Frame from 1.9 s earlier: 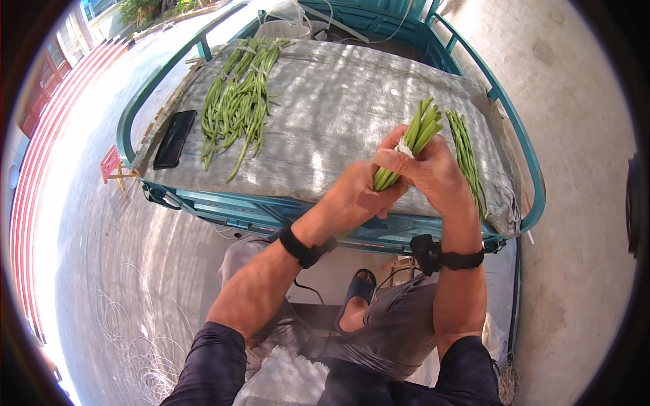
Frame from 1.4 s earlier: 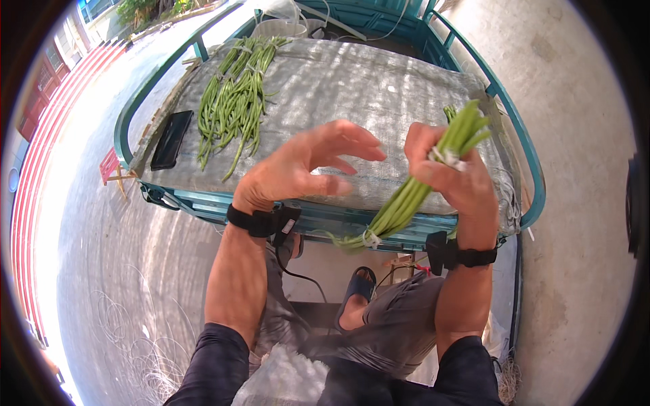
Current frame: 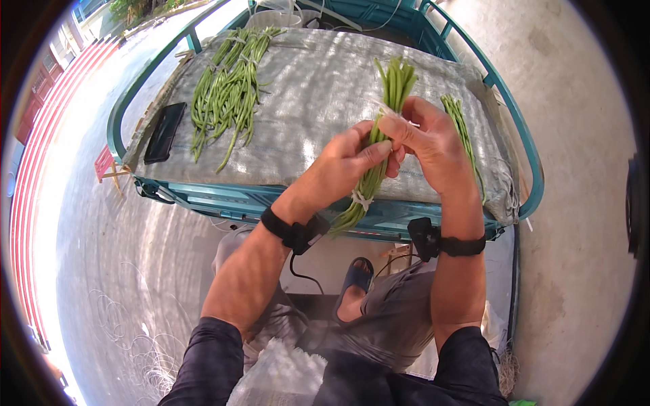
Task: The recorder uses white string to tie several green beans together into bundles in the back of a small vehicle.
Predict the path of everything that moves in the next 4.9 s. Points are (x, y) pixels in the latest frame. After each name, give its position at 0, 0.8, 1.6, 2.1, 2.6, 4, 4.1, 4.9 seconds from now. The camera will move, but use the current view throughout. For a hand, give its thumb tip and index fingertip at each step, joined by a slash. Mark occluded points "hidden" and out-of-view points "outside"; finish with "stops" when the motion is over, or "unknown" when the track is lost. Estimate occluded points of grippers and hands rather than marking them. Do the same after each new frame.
tied bundle of green beans: (380, 150) (323, 118) (311, 116) (307, 115) (300, 114) (304, 113) (305, 113) (316, 119)
left hand: (392, 146)/(398, 134) (308, 86)/(339, 80) (303, 84)/(327, 71) (297, 82)/(320, 70) (286, 79)/(310, 68) (298, 84)/(321, 72) (299, 85)/(322, 73) (296, 82)/(337, 85)
right hand: (388, 118)/(387, 116) (355, 187)/(364, 178) (340, 186)/(350, 181) (344, 186)/(351, 181) (336, 179)/(341, 177) (325, 162)/(329, 161) (325, 161)/(329, 160) (337, 168)/(335, 161)

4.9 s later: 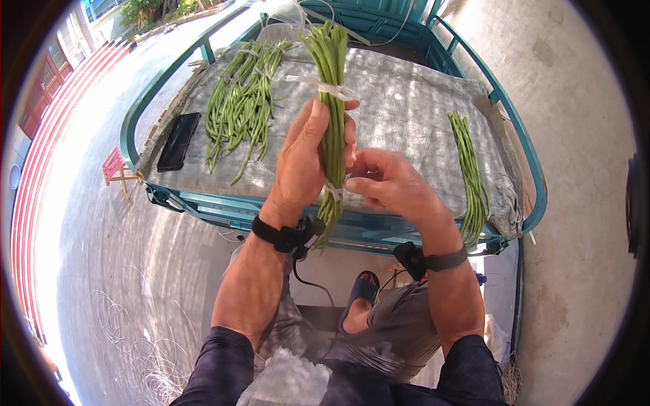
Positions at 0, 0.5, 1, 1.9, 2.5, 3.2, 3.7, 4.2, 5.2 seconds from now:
tied bundle of green beans: (333, 137) (352, 142) (347, 153) (347, 158) (343, 155) (343, 155) (372, 150) (393, 159) (405, 176)
left hand: (315, 101)/(353, 104) (346, 112)/(364, 109) (356, 125)/(359, 114) (348, 112)/(360, 116) (336, 110)/(360, 115) (347, 113)/(361, 114) (346, 112)/(370, 115) (401, 184)/(405, 162) (417, 197)/(413, 173)
right hand: (350, 184)/(348, 177) (341, 178)/(340, 162) (341, 193)/(337, 179) (341, 196)/(333, 170) (344, 205)/(343, 173) (348, 185)/(345, 173) (365, 158)/(358, 150) (409, 135)/(396, 132) (394, 130)/(407, 147)

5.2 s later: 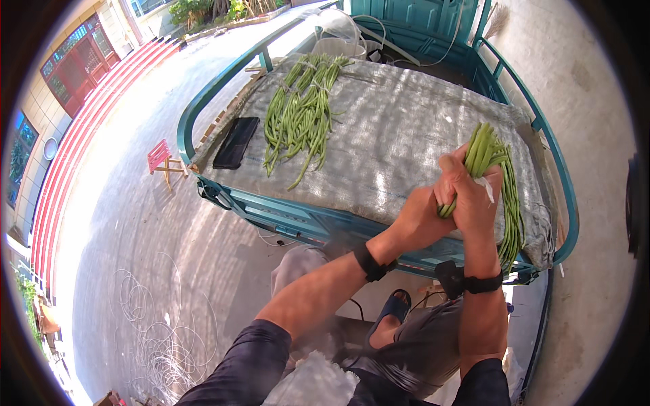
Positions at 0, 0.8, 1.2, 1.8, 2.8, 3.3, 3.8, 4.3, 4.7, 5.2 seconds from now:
left hand: (460, 220)/(459, 197) (462, 215)/(456, 198) (455, 213)/(448, 212) (456, 208)/(452, 205) (455, 208)/(448, 206) stops
right hand: (448, 156)/(457, 172) (462, 146)/(467, 161) (460, 146)/(463, 162) (471, 142)/(470, 166) (470, 144)/(469, 165) (471, 145)/(469, 166) (469, 144)/(468, 166) (467, 146)/(468, 164) (467, 144)/(467, 167) (466, 144)/(467, 172)

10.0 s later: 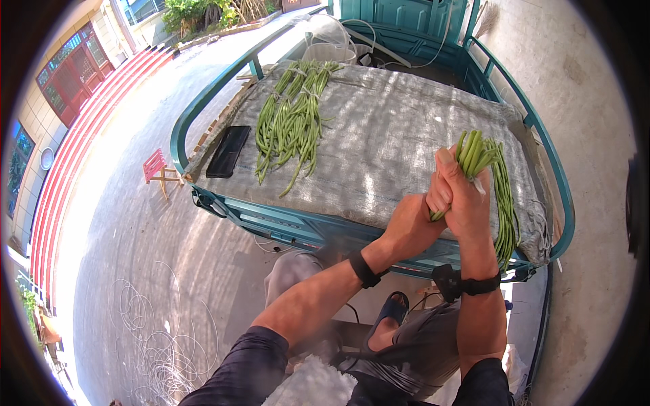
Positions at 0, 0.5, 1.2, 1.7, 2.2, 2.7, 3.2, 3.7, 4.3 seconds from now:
right hand: (443, 152)/(447, 169) (442, 157)/(445, 166) (441, 157)/(444, 169) (441, 157)/(442, 167) (441, 156)/(446, 170) (440, 156)/(446, 169) (441, 155)/(446, 170) (444, 152)/(449, 169) (459, 144)/(460, 169)

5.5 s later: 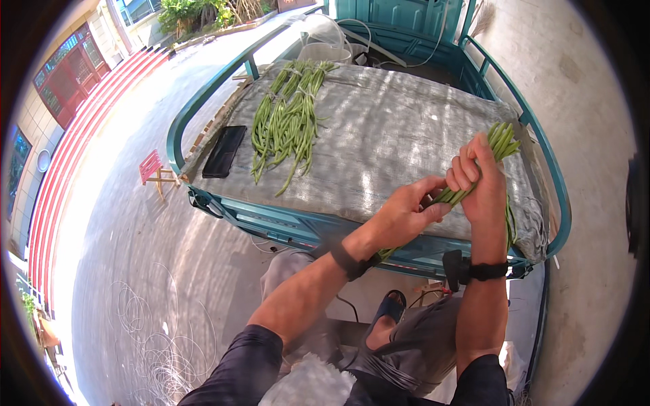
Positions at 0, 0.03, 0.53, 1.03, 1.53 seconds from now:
tied bundle of green beans: (447, 197) (447, 197) (440, 173) (422, 158) (401, 148)
left hand: (445, 208)/(449, 187) (445, 208)/(449, 187) (440, 185)/(442, 165) (423, 169)/(423, 146) (408, 157)/(399, 134)
right hand: (482, 134)/(476, 160) (484, 135)/(476, 159) (501, 134)/(462, 129) (438, 154)/(431, 168) (408, 186)/(417, 188)

